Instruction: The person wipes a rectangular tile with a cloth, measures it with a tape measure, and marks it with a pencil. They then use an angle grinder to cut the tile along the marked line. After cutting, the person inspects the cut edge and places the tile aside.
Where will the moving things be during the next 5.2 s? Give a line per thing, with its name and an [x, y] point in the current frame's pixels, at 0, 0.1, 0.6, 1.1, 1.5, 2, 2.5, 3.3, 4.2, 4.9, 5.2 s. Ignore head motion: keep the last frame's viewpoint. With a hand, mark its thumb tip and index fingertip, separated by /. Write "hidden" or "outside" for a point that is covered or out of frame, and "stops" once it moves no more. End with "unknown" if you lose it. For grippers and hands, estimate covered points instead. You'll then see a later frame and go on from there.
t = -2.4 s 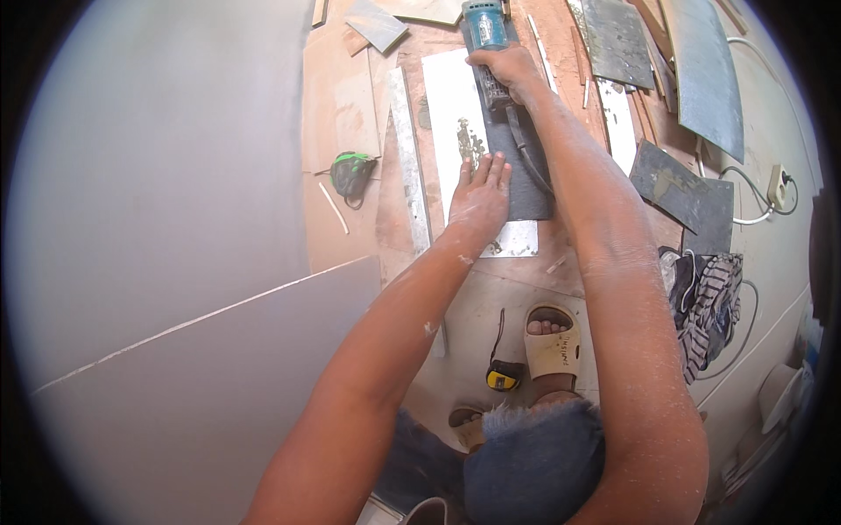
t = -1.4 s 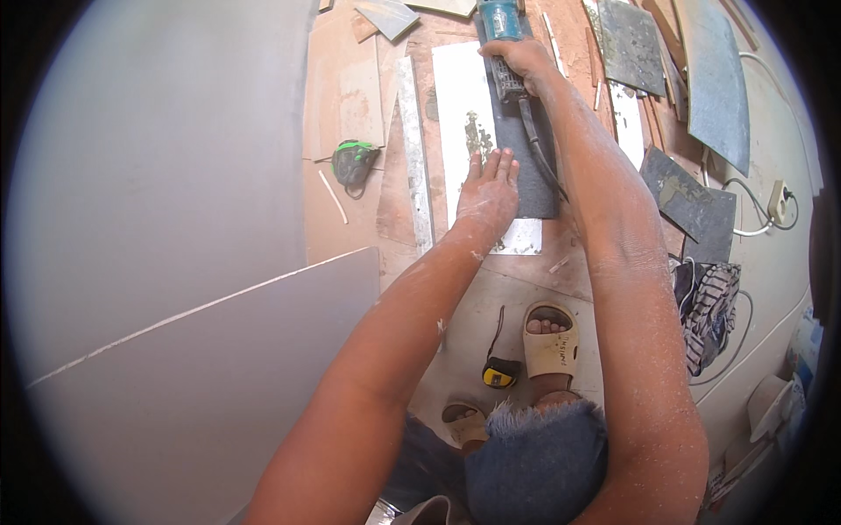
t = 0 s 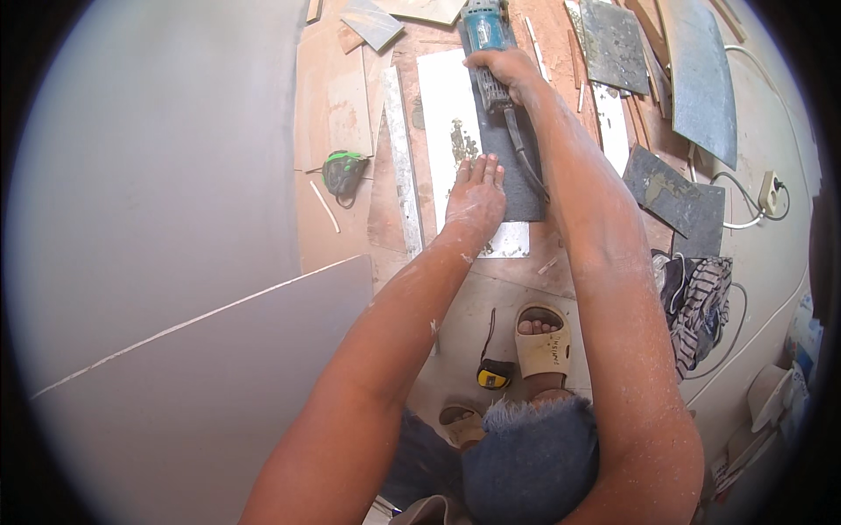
teal angle grinder: [488, 39] [487, 41] [490, 43] [490, 48] [493, 53] [493, 59] [494, 65] [500, 76] [501, 87] [501, 95] [501, 98]
right hand: [467, 62]/[475, 64] [468, 63]/[476, 66] [471, 66]/[479, 66] [472, 72]/[480, 74] [473, 77]/[481, 78] [474, 86]/[480, 87] [476, 91]/[486, 90] [479, 101]/[485, 102] [482, 113]/[492, 108] [483, 121]/[489, 118] [483, 125]/[489, 122]

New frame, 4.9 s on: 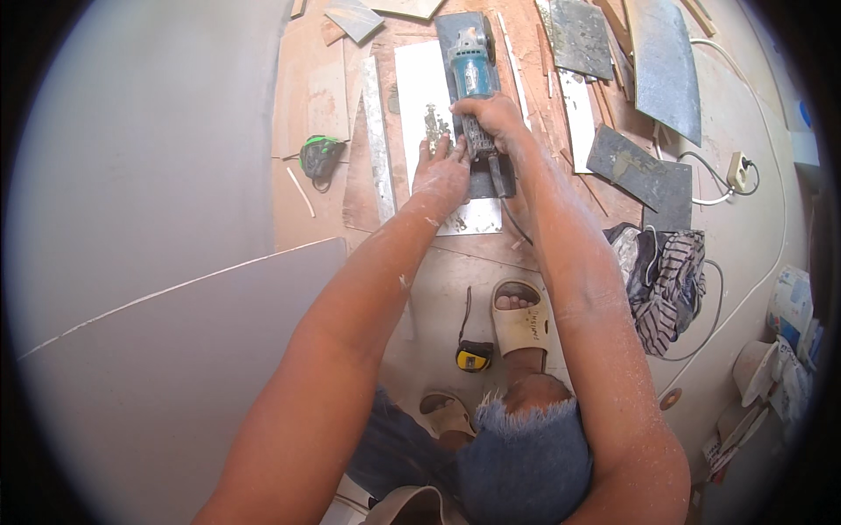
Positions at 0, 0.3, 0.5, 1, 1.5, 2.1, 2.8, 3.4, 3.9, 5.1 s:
teal angle grinder: [473, 85] [473, 89] [475, 90] [475, 98] [476, 105] [477, 110] [476, 120] [479, 127] [480, 131] [482, 147]
right hand: [456, 109]/[462, 108] [456, 113]/[462, 112] [458, 116]/[464, 116] [457, 122]/[467, 119] [458, 128]/[467, 126] [460, 136]/[471, 131] [456, 145]/[469, 139] [461, 149]/[467, 146] [462, 156]/[465, 155] [462, 172]/[469, 163]

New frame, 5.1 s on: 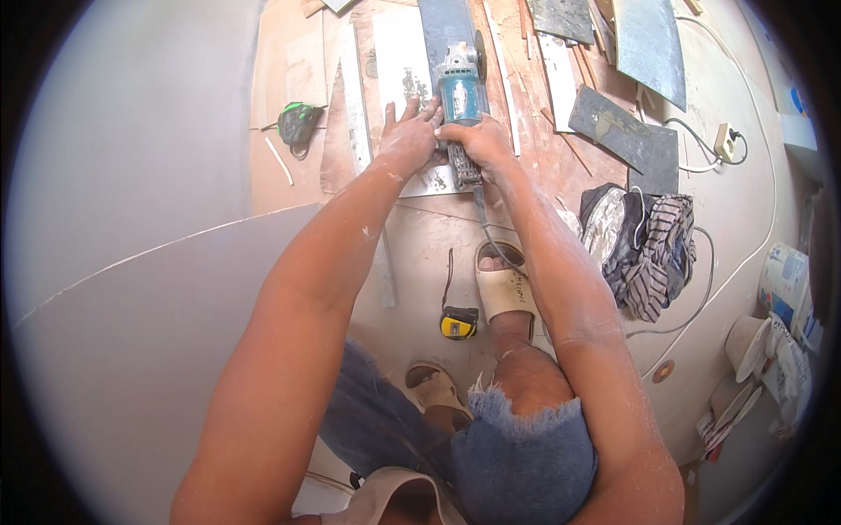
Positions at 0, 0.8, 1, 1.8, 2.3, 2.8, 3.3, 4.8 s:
teal angle grinder: [460, 108] [462, 118] [464, 120] [457, 127] [463, 133] [465, 140] [466, 145] [467, 162]
right hand: [440, 132]/[447, 124] [441, 148]/[451, 139] [441, 150]/[454, 140] [440, 159]/[467, 147] [442, 163]/[459, 150] [443, 172]/[461, 157] [444, 176]/[463, 161] [447, 193]/[461, 187]

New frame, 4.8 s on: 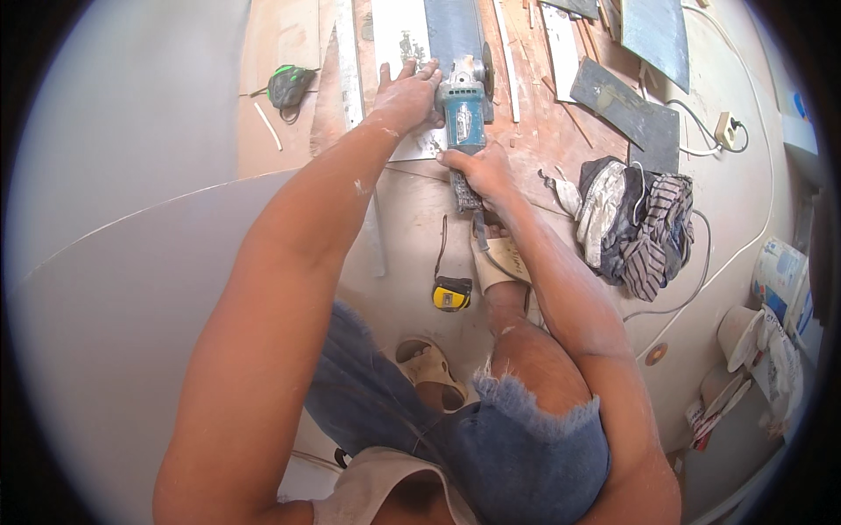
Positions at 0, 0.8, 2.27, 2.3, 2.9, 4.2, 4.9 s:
teal angle grinder: [464, 127] [464, 133] [467, 164] [467, 164] [467, 163] [463, 149] [470, 154]
right hand: [442, 158]/[456, 153] [440, 165]/[459, 153] [445, 193]/[464, 180] [445, 193]/[464, 180] [447, 197]/[466, 182] [445, 177]/[459, 175] unknown

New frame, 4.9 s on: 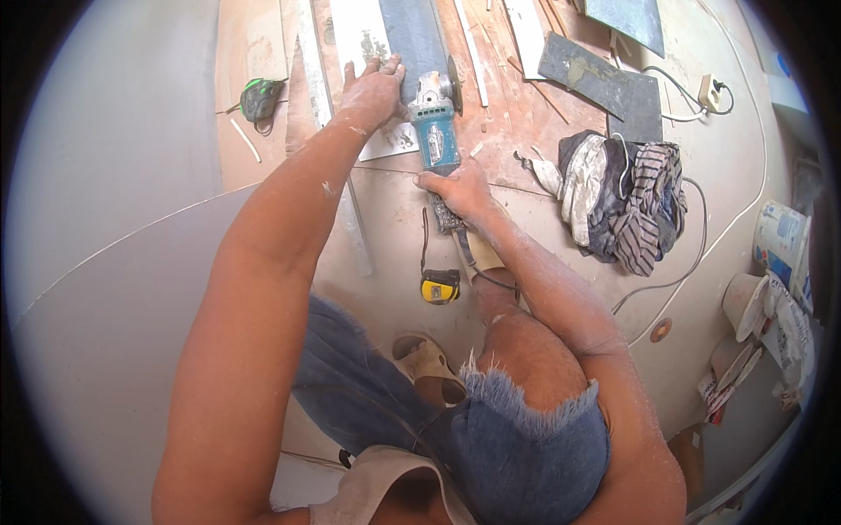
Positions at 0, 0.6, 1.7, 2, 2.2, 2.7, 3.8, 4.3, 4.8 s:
teal angle grinder: [444, 144] [450, 148] [499, 138] [488, 134] [495, 126] [423, 48] [410, 9] outside outside
left hand: [399, 111]/[400, 66] [404, 118]/[400, 67] [465, 185]/[453, 147] [496, 232]/[479, 195] [464, 201]/[448, 166] [421, 118]/[396, 73] [426, 127]/[406, 80] stops

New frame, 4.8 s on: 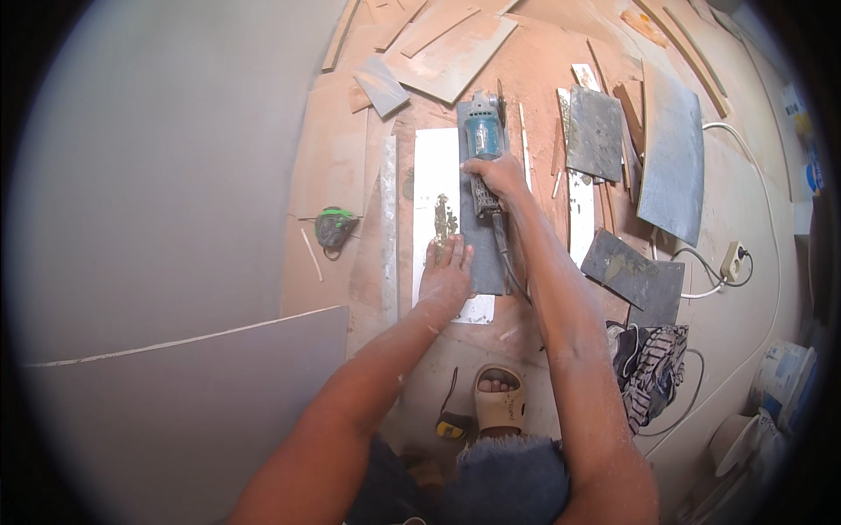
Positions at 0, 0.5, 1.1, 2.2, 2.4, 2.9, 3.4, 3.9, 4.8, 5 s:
teal angle grinder: [485, 147] [484, 167] [485, 167] [631, 340] [673, 394] [657, 431] [656, 425] [652, 428] [650, 430] [646, 434]
long dark gray tile: [484, 196] [483, 195] [481, 198] [483, 204] [483, 204] [483, 204] [480, 194] [479, 189] [367, 196] [368, 192]
left hand: [471, 293]/[466, 247] [471, 292]/[466, 247] [469, 292]/[463, 242] [520, 354]/[523, 318] [468, 312]/[462, 279] [446, 283]/[429, 255] [495, 267]/[448, 238] [498, 253]/[437, 233] [383, 254]/[338, 246] [389, 253]/[342, 244]
right hand: [465, 168]/[475, 168] [467, 186]/[474, 182] [466, 192]/[486, 182] [600, 350]/[630, 344] [646, 388]/[665, 401] [638, 422]/[646, 440] [642, 419]/[647, 437] [635, 425]/[641, 440] [632, 441]/[631, 450] [602, 443]/[606, 446]

